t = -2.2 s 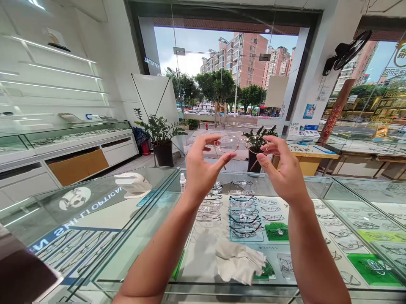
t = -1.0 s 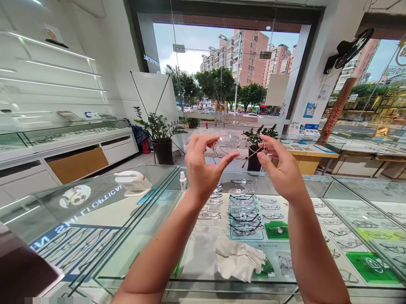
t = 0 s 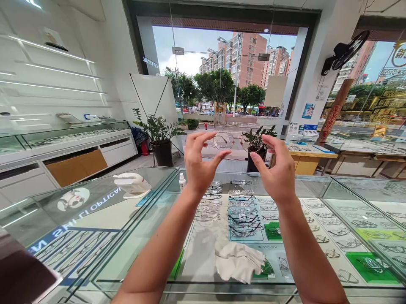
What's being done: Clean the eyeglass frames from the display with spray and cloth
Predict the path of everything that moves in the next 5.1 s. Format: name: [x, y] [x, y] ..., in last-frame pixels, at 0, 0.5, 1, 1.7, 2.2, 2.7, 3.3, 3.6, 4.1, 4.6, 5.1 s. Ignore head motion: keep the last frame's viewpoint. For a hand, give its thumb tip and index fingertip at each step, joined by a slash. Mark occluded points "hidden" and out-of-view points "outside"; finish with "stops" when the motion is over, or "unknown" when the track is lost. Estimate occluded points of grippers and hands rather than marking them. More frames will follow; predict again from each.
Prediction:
thin rose-gold metal eyeglasses: [237, 141] [233, 142] [236, 144] [242, 144] [242, 152] [229, 182] [231, 182] [229, 183] [229, 185] [231, 189] [231, 190]
left hand: [231, 153]/[217, 134] [225, 151]/[213, 134] [230, 155]/[214, 137] [236, 156]/[222, 136] [233, 160]/[221, 142] [221, 187]/[215, 174] [223, 188]/[216, 177] [224, 189]/[217, 177] [225, 189]/[218, 178] [231, 196]/[228, 183] [230, 198]/[231, 183]
right hand: [256, 153]/[260, 136] [252, 155]/[256, 137] [265, 148]/[260, 139] [273, 144]/[265, 148] [271, 151]/[265, 148] [249, 185]/[247, 180] [249, 185]/[248, 180] [250, 184]/[247, 179] [252, 184]/[247, 178] [241, 191]/[237, 192] [237, 195]/[237, 201]

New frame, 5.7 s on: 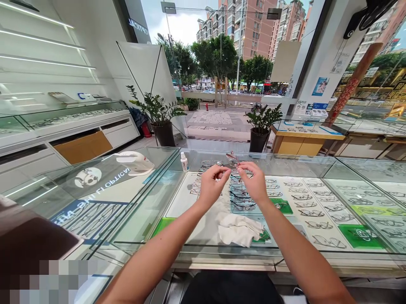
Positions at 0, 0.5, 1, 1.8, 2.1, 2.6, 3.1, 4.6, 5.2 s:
thin rose-gold metal eyeglasses: [233, 163] [230, 165] [245, 158] [243, 168] [243, 168] [243, 168] [243, 168] hidden hidden
black round-rimmed eyeglasses: hidden hidden hidden [247, 162] [247, 161] [246, 157] [230, 154] [229, 165] [231, 166]
left hand: [230, 170]/[229, 171] [229, 168]/[227, 171] [238, 158]/[237, 158] [243, 166]/[243, 165] [245, 161]/[244, 159] [247, 157]/[245, 156] [232, 151]/[230, 154] [229, 168]/[229, 169] [230, 171]/[229, 172]
right hand: [239, 168]/[237, 169] [243, 170]/[240, 170] [274, 161]/[278, 170] [272, 160]/[275, 171] [271, 160]/[274, 171] [270, 159]/[274, 170] [264, 161]/[270, 172] [236, 169]/[234, 170] [254, 162]/[254, 156]

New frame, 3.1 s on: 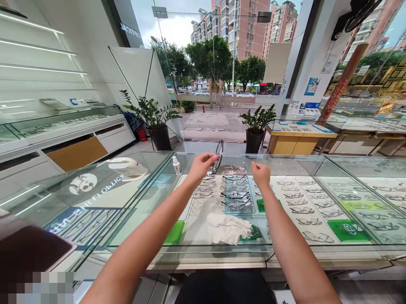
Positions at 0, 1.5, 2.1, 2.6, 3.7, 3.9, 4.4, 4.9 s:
black round-rimmed eyeglasses: [218, 158] [217, 169] [219, 170] [222, 174] [211, 164] [216, 170] [219, 170] [227, 169]
left hand: [219, 156]/[218, 158] [215, 172]/[217, 172] [217, 174]/[217, 176] [220, 178]/[222, 179] [211, 169]/[212, 168] [217, 173]/[217, 173] [214, 172]/[218, 172] [183, 164]/[172, 158]
right hand: [253, 163]/[258, 173] [223, 173]/[222, 173] [240, 165]/[240, 159] [227, 174]/[222, 170] [230, 172]/[229, 173] [219, 179]/[218, 169] [218, 179]/[218, 171] [224, 175]/[222, 170]

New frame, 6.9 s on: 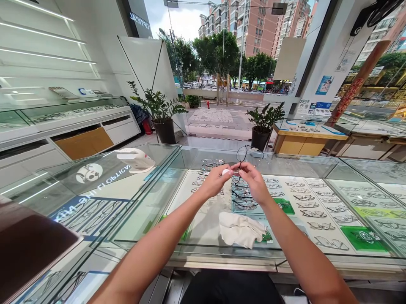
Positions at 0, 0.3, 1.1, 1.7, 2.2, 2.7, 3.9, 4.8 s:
black round-rimmed eyeglasses: [240, 163] [241, 163] [245, 162] [249, 163] [253, 162] [257, 157] [235, 173] [235, 175]
small white spray bottle: [225, 173] [224, 172] [183, 161] stops
off-white cleaning cloth: [241, 230] [241, 230] [241, 230] [241, 230] [241, 233] [233, 188] [224, 176] [227, 174]
left hand: [234, 171]/[228, 178] [232, 169]/[227, 176] [190, 162]/[185, 161] [190, 153]/[179, 146] [259, 232]/[257, 222] [239, 170]/[239, 174] [233, 164]/[234, 169] [236, 170]/[233, 168]
right hand: [240, 171]/[234, 168] [240, 170]/[235, 168] [244, 166]/[240, 165] [252, 162]/[249, 160] [255, 160]/[251, 158] [258, 159]/[254, 157] [235, 177]/[232, 183] [234, 176]/[230, 181]

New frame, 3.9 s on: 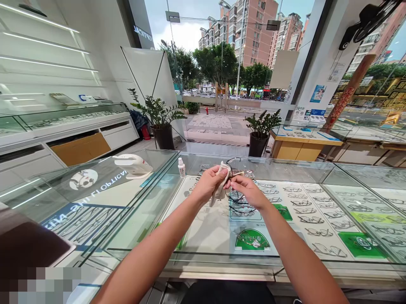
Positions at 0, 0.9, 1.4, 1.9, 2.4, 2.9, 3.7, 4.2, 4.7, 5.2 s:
black round-rimmed eyeglasses: [231, 179] [232, 180] [231, 181] [230, 180] [240, 150] [240, 151] [238, 152] [241, 148] [243, 145] [242, 145]
off-white cleaning cloth: [220, 182] [223, 179] [224, 179] [225, 179] [230, 150] [231, 144] stops
left hand: [229, 170]/[230, 175] [231, 176]/[229, 174] [232, 175]/[227, 176] [228, 174]/[229, 172] [238, 136]/[235, 147] [246, 139]/[240, 139] [236, 131]/[235, 141] [246, 137]/[239, 137] [238, 139]/[235, 141] [235, 132]/[234, 140]
right hand: [231, 183]/[228, 189] [230, 182]/[227, 187] [228, 184]/[224, 188] [230, 182]/[228, 188] [239, 153]/[239, 161] [240, 148]/[240, 155] [237, 149]/[236, 159] [240, 145]/[238, 156] stops

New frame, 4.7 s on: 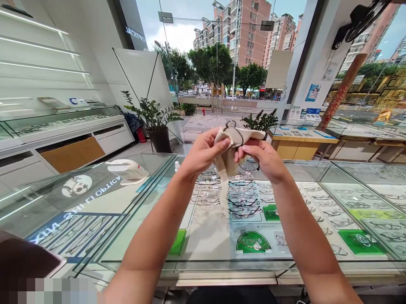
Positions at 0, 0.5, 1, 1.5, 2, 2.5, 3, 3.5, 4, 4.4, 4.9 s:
black round-rimmed eyeglasses: [242, 149] [241, 148] [236, 150] [246, 135] stops
off-white cleaning cloth: [230, 148] [229, 149] [228, 148] [231, 154] [233, 158] [233, 158] [235, 155] [241, 157] [240, 154] [238, 156] [239, 158]
left hand: [236, 143]/[233, 144] [232, 135]/[231, 143] [233, 132]/[232, 143] [235, 136]/[237, 144] [244, 141]/[242, 151] [245, 141]/[242, 151] [249, 145]/[246, 141] [245, 140]/[248, 140] [251, 152]/[248, 145] [245, 142]/[246, 150] [242, 140]/[246, 143]
right hand: [241, 147]/[239, 159] [240, 146]/[237, 158] [235, 149]/[232, 160] [252, 134]/[245, 140] [246, 136]/[238, 137] [244, 136]/[235, 137] [246, 136]/[237, 136] [246, 136]/[242, 140] [247, 135]/[244, 138] [247, 136]/[243, 138] [243, 138]/[240, 138]

